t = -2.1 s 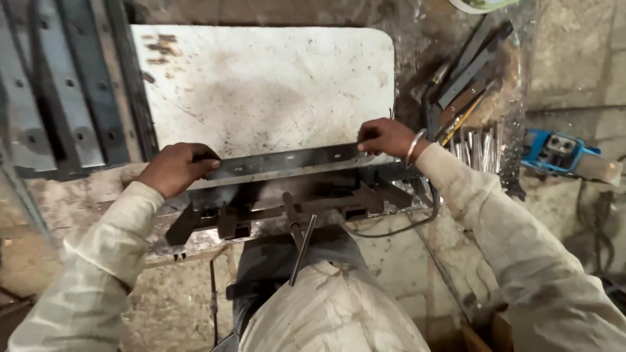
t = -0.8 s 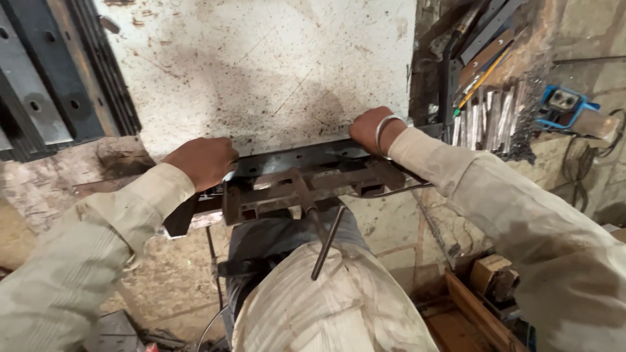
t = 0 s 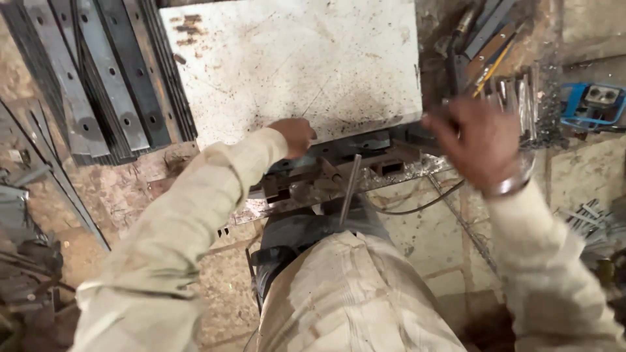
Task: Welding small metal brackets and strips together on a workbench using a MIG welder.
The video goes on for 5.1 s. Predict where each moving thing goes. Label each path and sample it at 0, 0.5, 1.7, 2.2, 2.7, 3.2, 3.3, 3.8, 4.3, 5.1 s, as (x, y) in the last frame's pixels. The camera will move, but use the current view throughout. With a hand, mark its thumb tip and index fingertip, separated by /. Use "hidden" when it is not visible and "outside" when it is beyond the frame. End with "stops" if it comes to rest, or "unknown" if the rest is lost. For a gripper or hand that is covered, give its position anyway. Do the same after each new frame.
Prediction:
hinged steel clamp with T-handle screw: (335, 174) (324, 180) (337, 169) (340, 168) (325, 172) (312, 179) (310, 178) (307, 176) (310, 176) (318, 171)
left hand: (303, 144)/(308, 145) (301, 145)/(299, 140) (317, 147)/(319, 146) (315, 149)/(316, 148) (317, 146)/(318, 145) (317, 147)/(315, 145) (318, 147)/(317, 144) (319, 143)/(320, 141) (318, 144)/(315, 143) (322, 144)/(322, 139)
right hand: (427, 119)/(435, 120) (346, 212)/(356, 204) (300, 168)/(321, 160) (307, 164)/(319, 159) (357, 218)/(384, 197) (356, 204)/(334, 175) (365, 199)/(328, 173) (351, 185)/(347, 167) (360, 184)/(342, 157) (329, 178)/(361, 162)

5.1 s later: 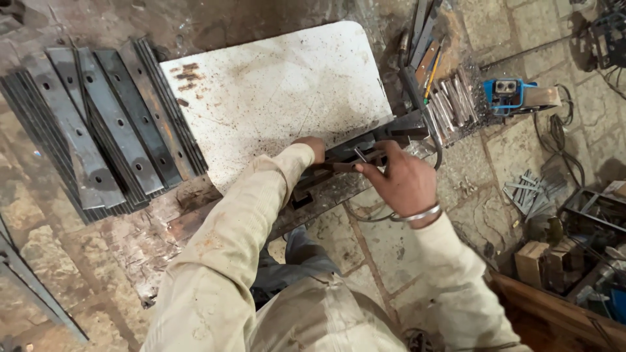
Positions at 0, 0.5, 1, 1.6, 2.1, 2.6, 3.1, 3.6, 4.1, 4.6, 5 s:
hinged steel clamp with T-handle screw: (344, 166) (342, 172) (354, 176) (359, 179) stops
short steel rod: hidden hidden hidden hidden hidden hidden (431, 119) (489, 126) (404, 147) (389, 141) (393, 143)
left hand: (319, 159)/(317, 156) (324, 145)/(325, 134) (367, 163)/(348, 144) (236, 213)/(211, 203) (368, 190)/(340, 165) (385, 170)/(354, 158) (430, 201)/(407, 194) (431, 168)/(416, 157) (398, 152)/(388, 139) (400, 147)/(376, 138) (402, 151)/(381, 142)
right hand: (359, 167)/(381, 148) (355, 169)/(345, 157) (354, 155)/(348, 145) (395, 200)/(389, 195) (423, 198)/(424, 188) (448, 142)/(452, 141) (435, 134)/(442, 134) (497, 128)/(495, 117) (415, 153)/(412, 143) (422, 172)/(418, 163) (397, 167)/(394, 159)

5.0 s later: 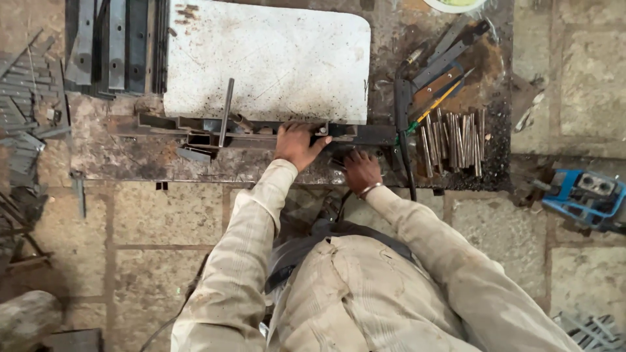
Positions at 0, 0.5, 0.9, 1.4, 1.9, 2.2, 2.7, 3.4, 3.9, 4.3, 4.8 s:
small folded metal bracket: (339, 160) (357, 181) (345, 135) (326, 132) (324, 132) (321, 115) stops
MIG welding torch: (402, 101) (402, 101) (402, 101) (402, 101) (402, 101) (402, 101) (406, 90) (396, 210) (355, 191) (349, 179) (348, 180)
left hand: (329, 139)/(319, 125) (333, 141)/(324, 125) (335, 149)/(324, 122) (334, 147)/(322, 123) (331, 150)/(323, 121) (331, 155)/(320, 118) (322, 153)/(312, 128) (320, 148)/(316, 134) (317, 142)/(307, 123) (318, 142)/(305, 124) (321, 147)/(313, 133)
right hand: (344, 170)/(346, 162) (368, 176)/(363, 173) (366, 128)/(356, 129) (309, 125)/(327, 120) (315, 126)/(324, 117) (374, 106)/(384, 89) (392, 114)/(418, 88) (392, 224)/(403, 214) (353, 202)/(360, 200) (349, 191)/(352, 196) (347, 190)/(351, 198)

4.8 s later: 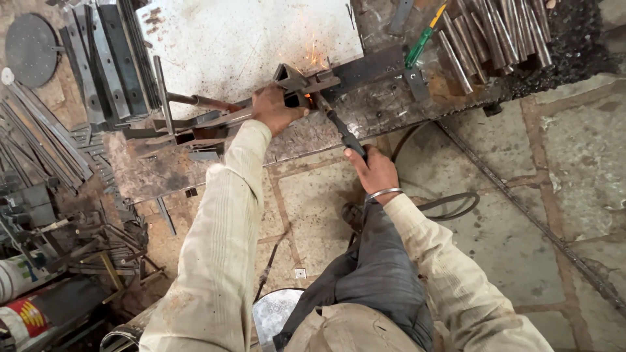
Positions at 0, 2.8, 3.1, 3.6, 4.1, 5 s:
MIG welding torch: (349, 140) hidden outside outside (216, 27) (217, 46)
left hand: (307, 113)/(298, 101) (291, 112)/(273, 118) (275, 107)/(272, 116) (276, 96)/(283, 110) stops

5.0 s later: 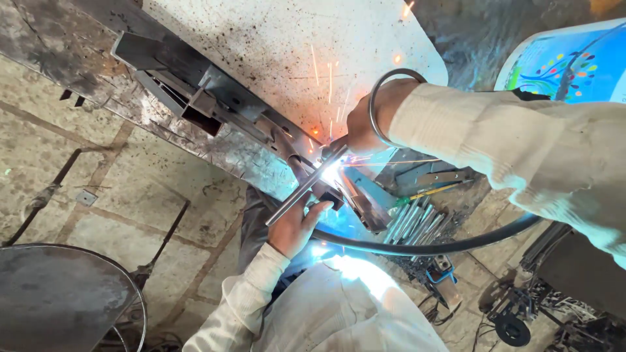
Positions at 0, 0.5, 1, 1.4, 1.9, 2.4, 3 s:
MIG welding torch: (342, 145) (343, 142) (348, 140) (346, 141) (352, 138) (365, 137) (382, 134)
right hand: (345, 151)/(381, 143) (345, 142)/(382, 134) (344, 146)/(387, 139) (341, 146)/(381, 138) (345, 143)/(393, 139) (356, 138)/(418, 144) (371, 132)/(428, 137)

